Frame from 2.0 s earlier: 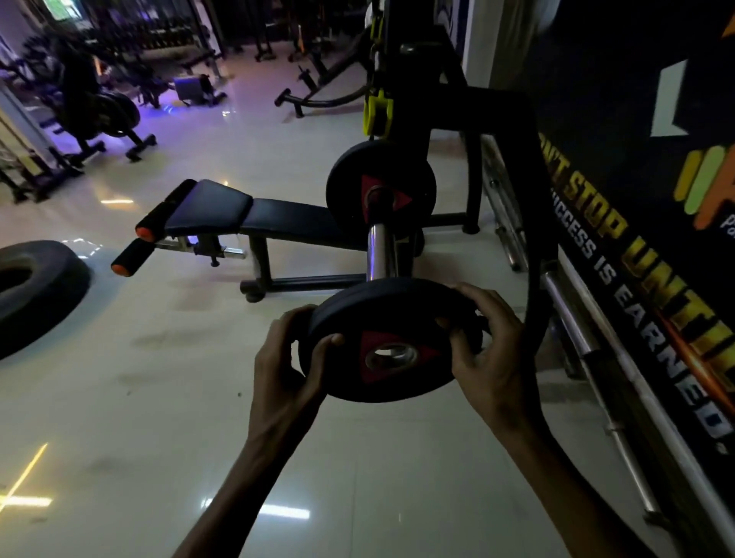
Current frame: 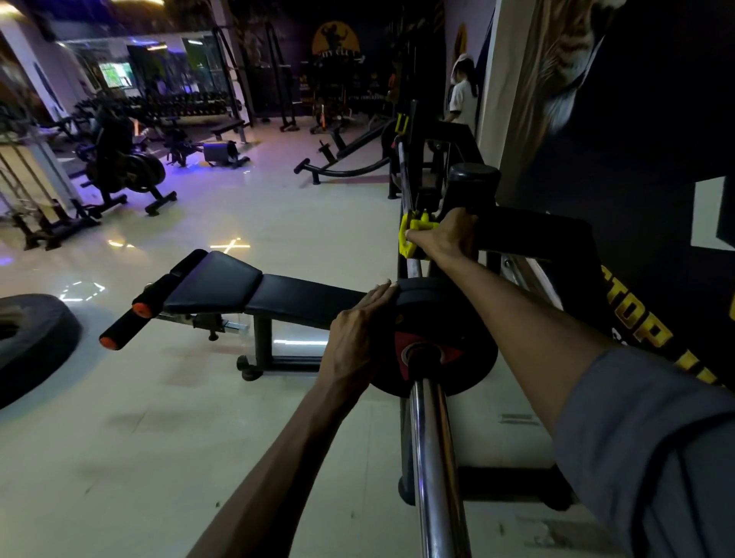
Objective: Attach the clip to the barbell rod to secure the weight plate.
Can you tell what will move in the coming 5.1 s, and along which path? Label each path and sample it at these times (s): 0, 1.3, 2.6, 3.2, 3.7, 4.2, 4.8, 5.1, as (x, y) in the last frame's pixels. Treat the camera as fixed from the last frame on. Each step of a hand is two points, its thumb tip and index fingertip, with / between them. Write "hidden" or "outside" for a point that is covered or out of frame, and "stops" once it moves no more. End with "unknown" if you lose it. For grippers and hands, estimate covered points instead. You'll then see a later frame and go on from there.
yellow barbell clip: (416, 235) outside outside (429, 372) (424, 375) (430, 371) (431, 369) (427, 388)
left hand: (395, 320)/(394, 277) outside (400, 534)/(400, 478) (407, 378)/(400, 353) (402, 377)/(394, 339) (405, 386)/(406, 343) (414, 383)/(404, 351) (401, 402)/(392, 361)
right hand: (405, 235)/(439, 227) outside (487, 529)/(486, 482) (457, 378)/(459, 358) (453, 373)/(435, 333) (447, 373)/(445, 348) (448, 375)/(446, 352) (443, 394)/(446, 362)

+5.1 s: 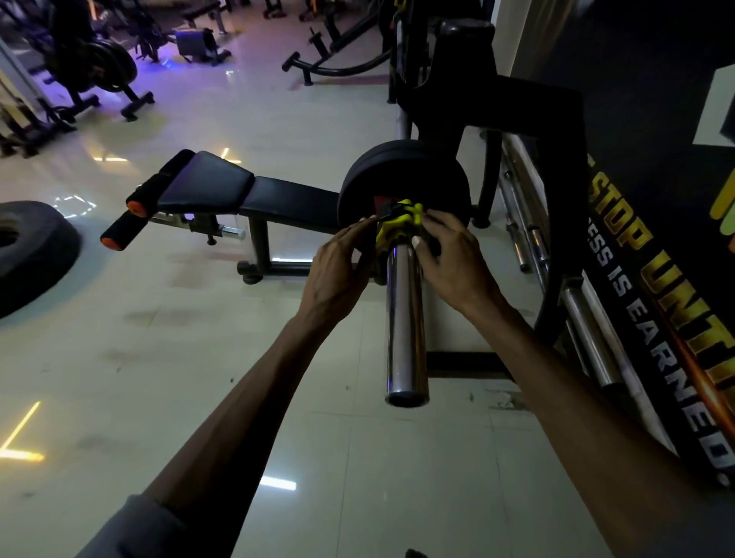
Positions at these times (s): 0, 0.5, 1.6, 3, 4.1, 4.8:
yellow barbell clip: (400, 223) (363, 244) hidden hidden hidden hidden
left hand: (379, 246)/(373, 214) (219, 325)/(206, 293) outside outside (131, 40)/(138, 36) (225, 6)/(235, 1)
right hand: (416, 239)/(421, 216) (274, 310)/(294, 269) outside outside/(11, 118) (143, 48)/(155, 46) (229, 13)/(238, 11)

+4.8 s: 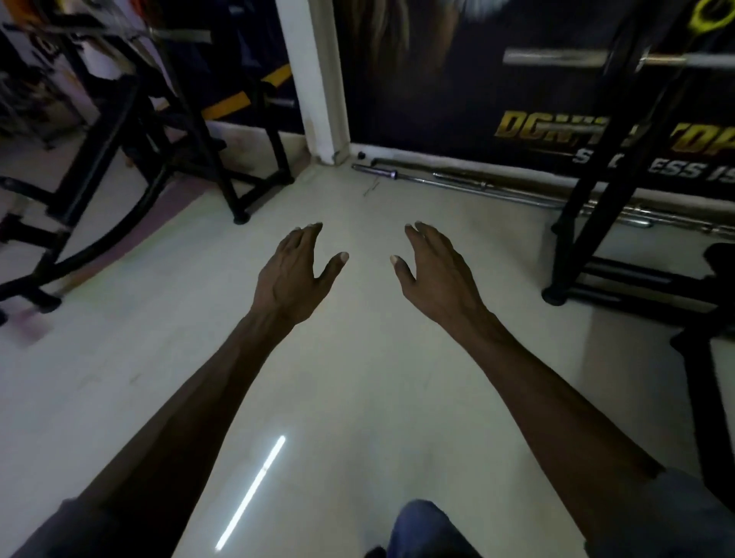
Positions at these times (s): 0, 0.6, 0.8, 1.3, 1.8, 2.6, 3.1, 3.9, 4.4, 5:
yellow barbell clip: (712, 14) (712, 14) (712, 14) (712, 14) (712, 14) (712, 14) (720, 2) outside (531, 22) (504, 61)
left hand: (343, 254)/(317, 222) (372, 112)/(362, 95) (392, 86)/(387, 72) (459, 26)/(464, 16) (532, 9)/outside (629, 10)/(649, 10) (628, 7)/(647, 7) outside (524, 10)/(537, 12) (500, 53)/(516, 47)
right hand: (399, 258)/(413, 230) (406, 119)/(420, 105) (424, 91)/(439, 79) (480, 39)/(500, 27) (545, 19)/(571, 5) outside/(701, 3) outside/(705, 3) outside (523, 4)/(539, 0) (492, 61)/(508, 47)

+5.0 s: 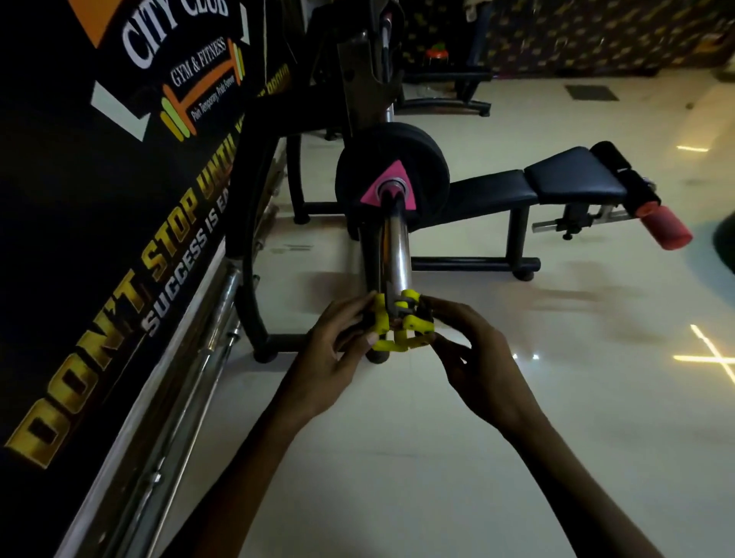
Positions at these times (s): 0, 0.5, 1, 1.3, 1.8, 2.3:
yellow barbell clip: (402, 322) (397, 253) (391, 199) stops
left hand: (373, 333)/(372, 295) (372, 268)/(372, 247) (372, 209)/(369, 190) (373, 201)/(378, 170) (374, 197)/(376, 176) (377, 196)/(378, 189)
right hand: (437, 342)/(425, 300) (422, 261)/(423, 240) (408, 196)/(406, 183) (409, 193)/(406, 181) (403, 198)/(398, 160) (404, 197)/(404, 184)

